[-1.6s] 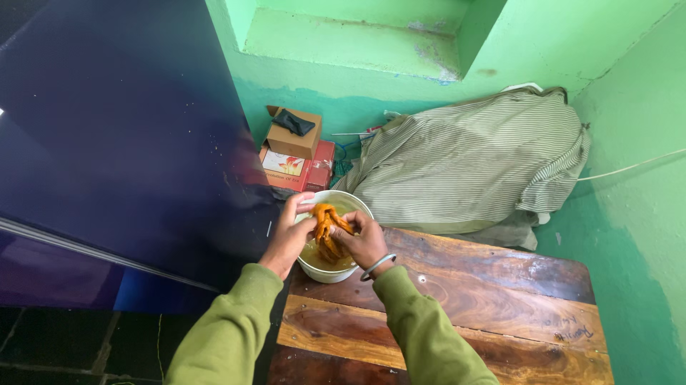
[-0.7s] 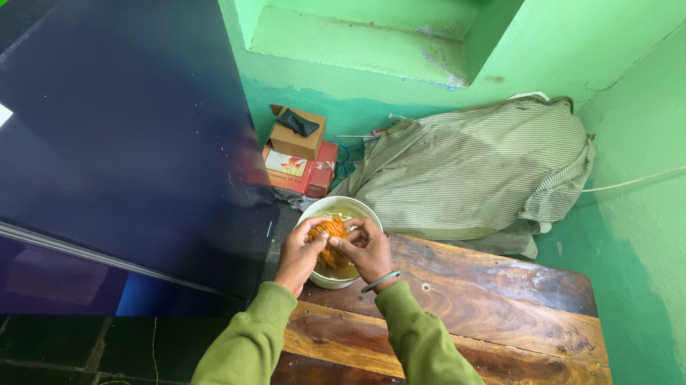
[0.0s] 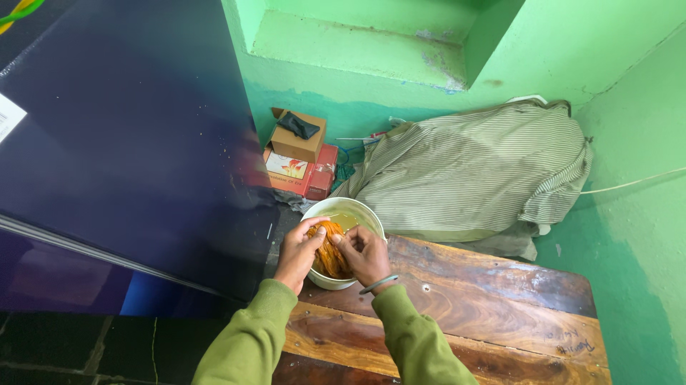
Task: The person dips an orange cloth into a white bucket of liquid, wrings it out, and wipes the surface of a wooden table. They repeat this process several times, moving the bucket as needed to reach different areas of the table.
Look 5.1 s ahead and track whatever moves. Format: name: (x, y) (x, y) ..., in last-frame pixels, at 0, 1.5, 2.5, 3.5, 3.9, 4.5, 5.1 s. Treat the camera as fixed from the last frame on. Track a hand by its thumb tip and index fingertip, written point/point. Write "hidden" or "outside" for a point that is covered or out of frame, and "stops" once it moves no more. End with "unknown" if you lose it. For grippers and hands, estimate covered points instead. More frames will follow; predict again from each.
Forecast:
orange cloth: (330, 248) (335, 239) (332, 242) hidden hidden (337, 233) (338, 230)
left hand: (326, 231)/(332, 220) (322, 231)/(335, 213) (332, 222)/(342, 219) (332, 245)/(327, 244) (331, 243)/(322, 240) (335, 216)/(345, 205) (332, 232)/(343, 210)
right hand: (335, 239)/(346, 243) (355, 222)/(354, 218) (333, 239)/(340, 241) (343, 256)/(347, 252) (344, 251)/(346, 248) (335, 237)/(350, 242) (354, 223)/(349, 227)

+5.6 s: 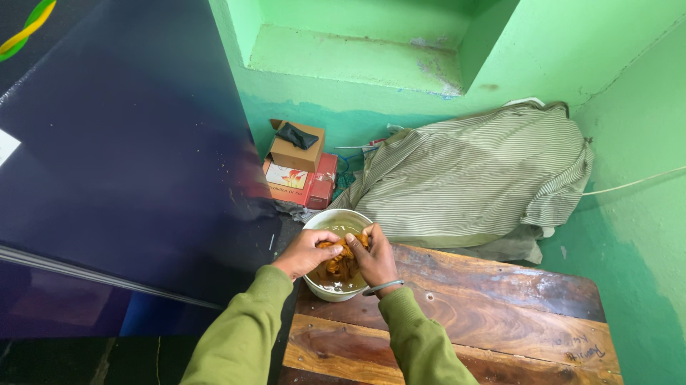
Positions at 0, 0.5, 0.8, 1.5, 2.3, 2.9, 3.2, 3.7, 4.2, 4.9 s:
orange cloth: (342, 255) (336, 256) (333, 258) (337, 255) (339, 251) (329, 246) (334, 242) hidden hidden (351, 251)
left hand: (341, 249)/(342, 244) (332, 233)/(336, 241) (329, 232)/(337, 240) (337, 240)/(336, 239) (332, 227)/(331, 223) (323, 212)/(323, 211) (331, 222)/(332, 219) (330, 257)/(332, 256) (333, 264)/(335, 264) (347, 225)/(359, 219)
right hand: (348, 237)/(361, 238) (342, 251)/(343, 238) (339, 244)/(338, 250) (339, 258)/(343, 251) (349, 269)/(337, 237) (333, 252)/(350, 256) (351, 263)/(349, 252) (352, 262)/(350, 251) (359, 235)/(358, 231) (380, 236)/(360, 236)

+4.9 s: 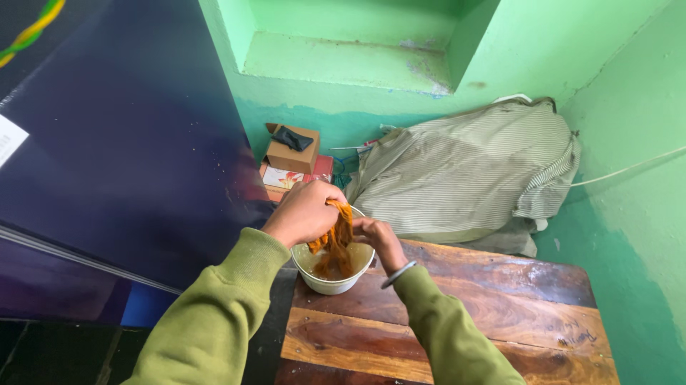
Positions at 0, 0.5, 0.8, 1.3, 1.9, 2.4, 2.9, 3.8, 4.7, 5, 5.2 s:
orange cloth: (337, 232) (339, 207) (338, 210) (345, 187) (344, 225) (345, 219) (355, 185) (375, 184) (325, 226) (332, 237) (347, 237)
left hand: (332, 206)/(344, 201) (337, 184)/(341, 178) (347, 186)/(351, 186) (347, 150)/(356, 142) (321, 277)/(319, 252) (336, 260)/(315, 215) (368, 215)/(349, 172) (350, 230)/(355, 233) (309, 188)/(343, 204) (337, 222)/(350, 222) (352, 233)/(362, 227)
right hand: (369, 222)/(349, 223) (336, 227)/(338, 205) (338, 232)/(339, 194) (344, 223)/(344, 211) (359, 190)/(352, 187) (355, 190)/(344, 175) (371, 161)/(357, 149) (400, 156)/(379, 148) (330, 229)/(327, 208) (366, 226)/(363, 213) (378, 222)/(370, 202)

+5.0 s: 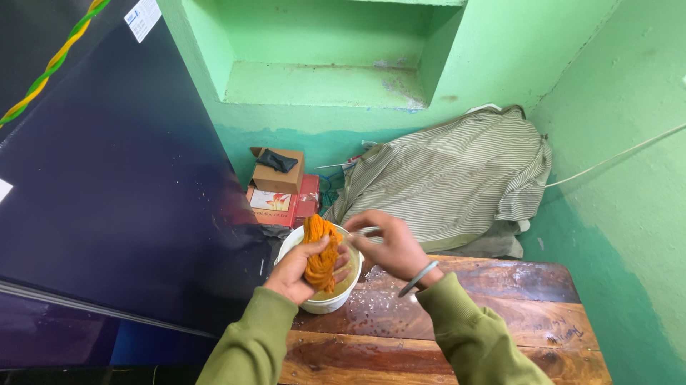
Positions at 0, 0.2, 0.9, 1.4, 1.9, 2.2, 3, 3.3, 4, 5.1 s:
orange cloth: (320, 252) (335, 252) (322, 253) (325, 255) (326, 240) (331, 237) (336, 257) (334, 249) (322, 241) (324, 295)
left hand: (325, 238)/(338, 237) (339, 247)/(349, 241) (334, 257)/(327, 253) (330, 258)/(310, 233) (330, 239)/(333, 238) (319, 229)/(344, 238) (335, 262)/(316, 240) (341, 252)/(319, 229) (308, 227)/(322, 241) (334, 313)/(326, 283)
right hand: (351, 240)/(348, 228) (363, 235)/(356, 216) (317, 222)/(325, 224) (319, 234)/(330, 231) (327, 212)/(330, 220) (339, 207)/(323, 204) (323, 229)/(336, 225) (323, 225)/(339, 219) (321, 218)/(331, 228) (347, 295)/(343, 294)

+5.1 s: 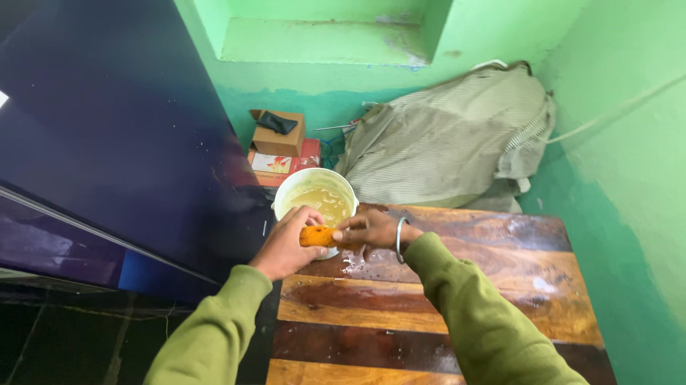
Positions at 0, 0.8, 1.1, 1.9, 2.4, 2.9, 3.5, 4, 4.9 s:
orange cloth: (317, 236) (417, 322) (505, 299) (529, 296) (384, 295) (375, 312) (544, 275) (545, 304) (412, 312)
left hand: (326, 250)/(319, 223) (411, 310)/(399, 315) (495, 293)/(495, 285) (515, 295)/(528, 292) (370, 302)/(380, 293) (377, 323)/(362, 308) (545, 289)/(537, 273) (534, 317)/(545, 304) (414, 327)/(401, 316)
right hand: (339, 237)/(337, 238) (437, 332)/(438, 313) (516, 312)/(520, 292) (531, 308)/(535, 302) (393, 304)/(393, 302) (393, 316)/(386, 299) (553, 280)/(555, 271) (550, 317)/(553, 313) (424, 316)/(420, 300)

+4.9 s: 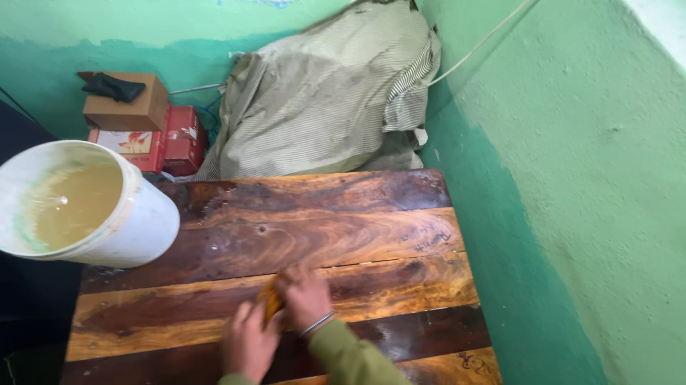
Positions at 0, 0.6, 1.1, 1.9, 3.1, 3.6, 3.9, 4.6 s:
orange cloth: (271, 301) (462, 273) (327, 289) (372, 281) (382, 305) (275, 299) (157, 293) (178, 332)
left hand: (278, 316)/(264, 306) (451, 285)/(458, 269) (313, 305)/(327, 289) (368, 306)/(365, 292) (374, 316)/(378, 297) (261, 309)/(276, 287) (141, 311)/(152, 282) (186, 346)/(173, 334)
right hand: (281, 303)/(276, 285) (476, 278)/(471, 272) (335, 309)/(338, 298) (383, 288)/(378, 271) (395, 325)/(396, 300) (270, 319)/(279, 314) (159, 311)/(167, 306) (190, 342)/(179, 315)

